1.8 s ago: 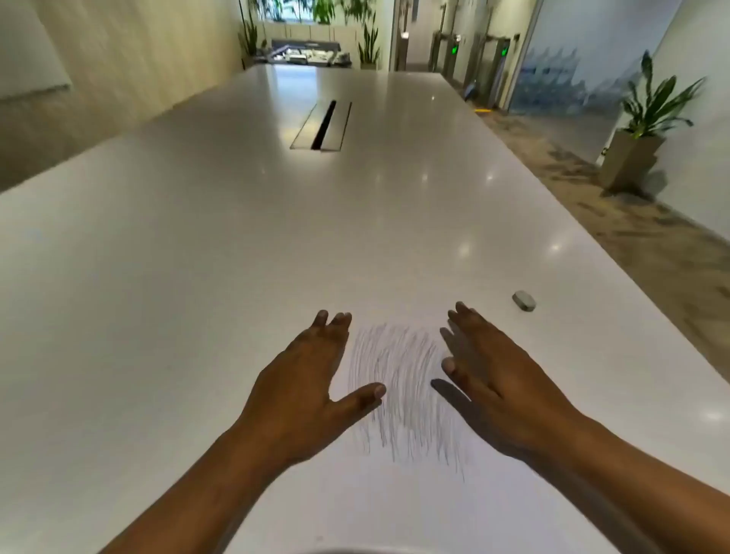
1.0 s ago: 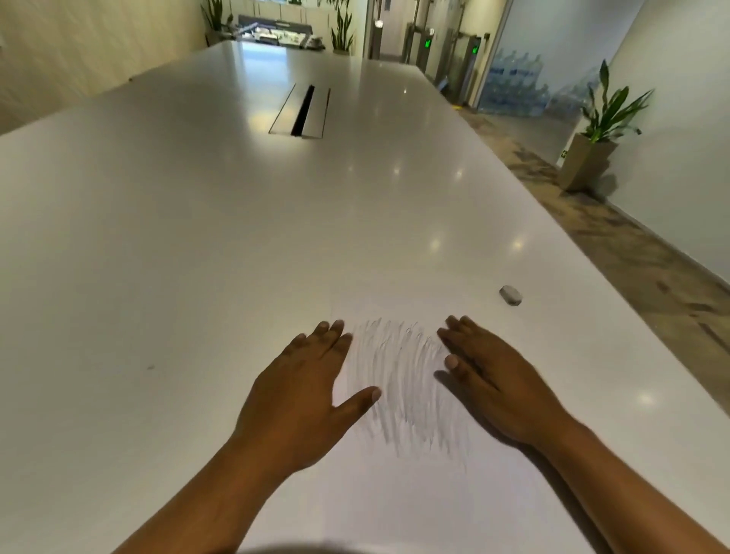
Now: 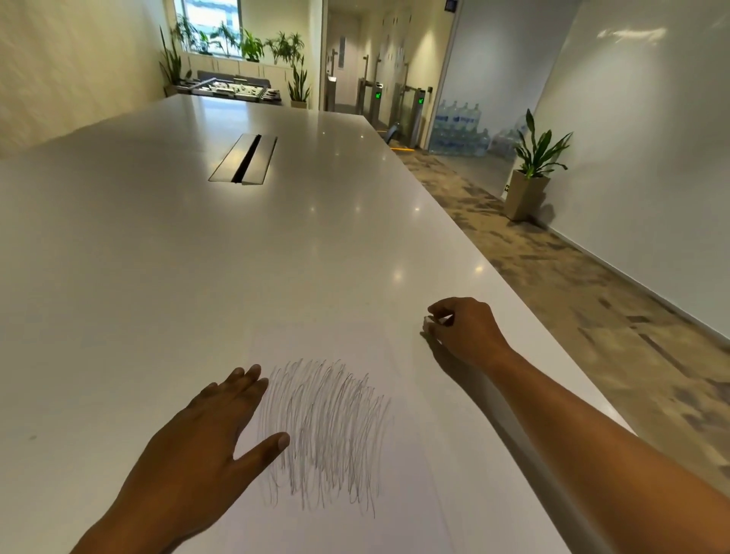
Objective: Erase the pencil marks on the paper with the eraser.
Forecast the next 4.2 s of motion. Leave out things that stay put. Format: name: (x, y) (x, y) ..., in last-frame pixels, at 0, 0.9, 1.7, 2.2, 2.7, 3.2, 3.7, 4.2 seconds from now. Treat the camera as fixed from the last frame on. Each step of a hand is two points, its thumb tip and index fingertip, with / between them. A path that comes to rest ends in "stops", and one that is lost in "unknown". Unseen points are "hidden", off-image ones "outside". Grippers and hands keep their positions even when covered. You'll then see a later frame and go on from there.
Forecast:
small white eraser: (433, 322) (316, 359) (280, 371) (267, 374) (259, 396) (271, 370) (268, 395) (254, 415)
left hand: (278, 441)/(269, 365) (258, 411)/(269, 366) (268, 471)/(267, 358) (265, 474)/(258, 344) (267, 477)/(258, 329) (267, 474)/(261, 330) (267, 477)/(266, 339) (267, 473)/(262, 333)
right hand: (428, 322)/(431, 311) (314, 364)/(313, 352) (281, 378)/(274, 364) (263, 377)/(263, 371) (258, 393)/(257, 396) (266, 365)/(268, 368) (266, 383)/(268, 391) (252, 409)/(250, 415)

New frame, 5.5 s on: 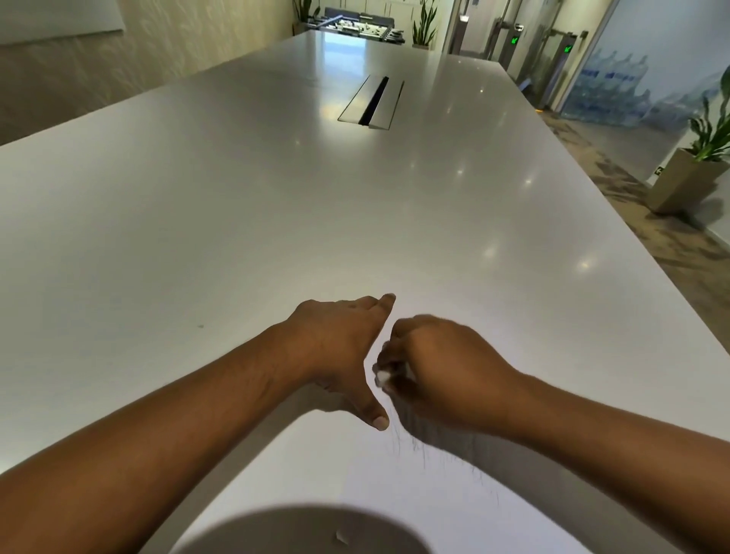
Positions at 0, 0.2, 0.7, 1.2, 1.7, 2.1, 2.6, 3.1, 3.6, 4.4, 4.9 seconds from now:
small white eraser: (383, 376) (398, 343) (413, 329) (395, 361) (412, 337) (411, 324) (412, 315) (407, 353) (436, 306) (418, 320) (397, 322)
left hand: (388, 422)/(397, 286) (387, 422)/(397, 287) (387, 426)/(388, 323) (386, 426)/(387, 326) (387, 425)/(388, 321) (389, 420)/(396, 306) (390, 420)/(396, 307) (387, 422)/(394, 312) (389, 423)/(393, 312) (387, 422)/(394, 307) (389, 424)/(393, 266)
right hand: (378, 367)/(377, 371) (391, 338)/(392, 341) (407, 322)/(405, 327) (391, 351)/(386, 353) (406, 325)/(402, 327) (404, 317)/(401, 319) (408, 305)/(402, 308) (404, 342)/(396, 341) (432, 294)/(430, 302) (414, 309)/(410, 314) (394, 311)/(389, 315)

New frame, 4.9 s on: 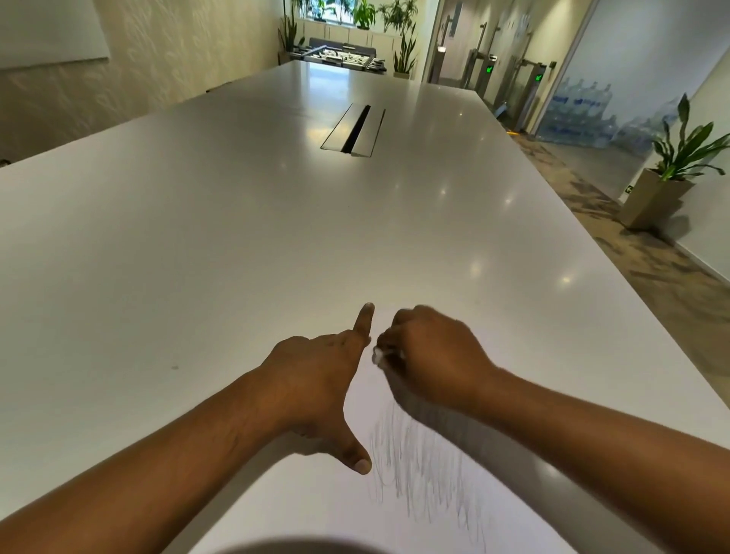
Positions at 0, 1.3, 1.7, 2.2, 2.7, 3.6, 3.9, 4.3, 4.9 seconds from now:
small white eraser: (380, 356) (415, 359) (389, 363) (392, 338) (436, 323) (366, 436) (364, 430) (371, 425) (378, 449)
left hand: (373, 467)/(374, 300) (385, 419)/(379, 314) (382, 458)/(372, 356) (380, 462)/(370, 356) (382, 461)/(371, 355) outside/(365, 387) outside/(369, 392) outside/(364, 393) outside/(367, 398)
right hand: (376, 345)/(371, 349) (408, 354)/(396, 360) (392, 361)/(388, 361) (389, 333)/(388, 339) (433, 322)/(417, 311) (361, 444)/(351, 430) (361, 436)/(360, 433) (377, 429)/(372, 435) (384, 451)/(377, 454)

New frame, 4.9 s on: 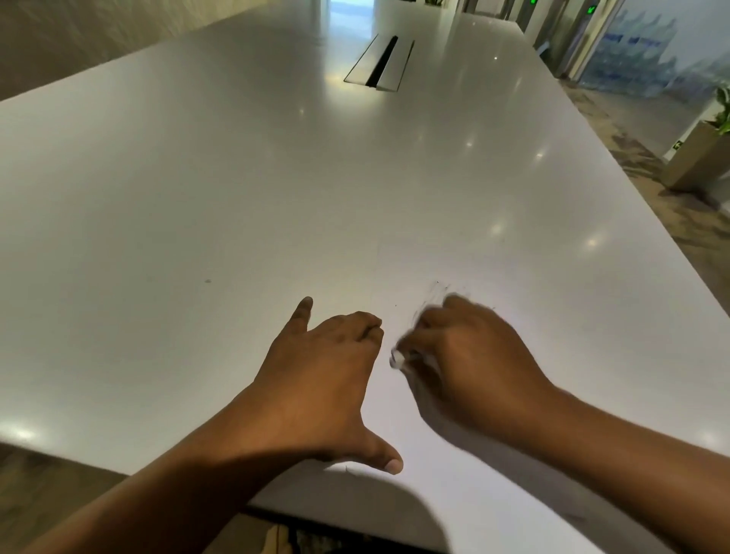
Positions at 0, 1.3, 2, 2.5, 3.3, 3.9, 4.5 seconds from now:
small white eraser: (398, 359) (403, 412) (416, 363) (417, 369) (400, 309) (417, 299) (411, 316)
left hand: (408, 453)/(389, 316) (409, 454)/(389, 315) (407, 456)/(399, 327) (408, 454)/(404, 319) (407, 453)/(392, 315) stops
right hand: (404, 360)/(397, 363) (407, 409)/(396, 418) (422, 361)/(418, 369) (415, 370)/(412, 375) (400, 305)/(395, 306) (415, 294)/(410, 298) (415, 315)/(417, 324)

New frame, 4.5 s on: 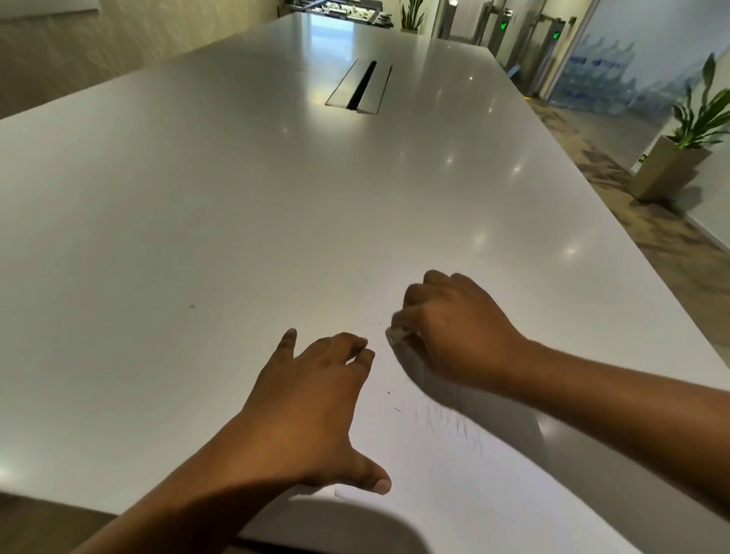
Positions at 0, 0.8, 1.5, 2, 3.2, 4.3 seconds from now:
small white eraser: (396, 335) (403, 382) (395, 329) (407, 315) (406, 322) (391, 318)
right hand: (400, 333)/(402, 342) (409, 389)/(402, 395) (396, 324)/(394, 330) (412, 303)/(408, 315) (405, 312)/(404, 321) (387, 309)/(389, 309)

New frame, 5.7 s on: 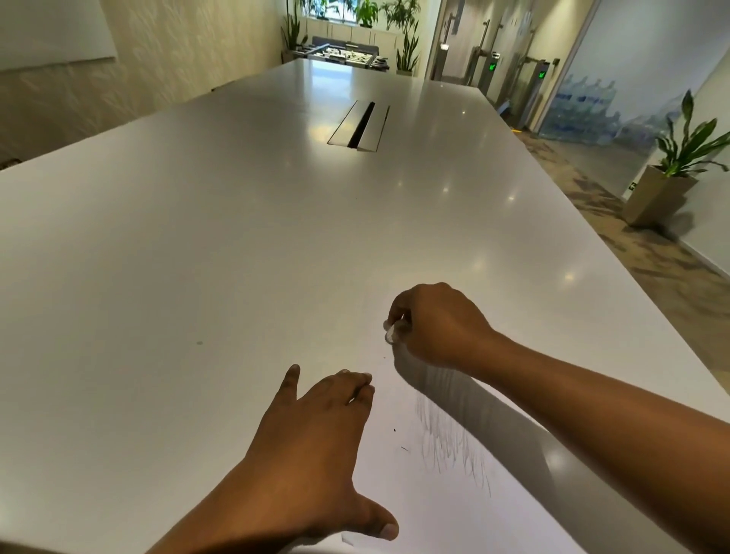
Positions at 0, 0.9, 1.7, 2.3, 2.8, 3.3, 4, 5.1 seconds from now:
small white eraser: (395, 332) (465, 351) (435, 370) (379, 381) (377, 410) (413, 384) (428, 486) (394, 455)
left hand: (402, 509)/(378, 365) (404, 518)/(377, 367) (423, 502)/(386, 354) (420, 509)/(361, 335) (419, 506)/(362, 330) (418, 503)/(404, 373) (417, 503)/(410, 377) (414, 505)/(410, 378)
right hand: (401, 331)/(388, 327) (447, 359)/(456, 351) (432, 367)/(428, 361) (378, 381)/(373, 382) (385, 412)/(377, 419) (413, 388)/(411, 391) (427, 491)/(425, 503) (401, 466)/(396, 471)

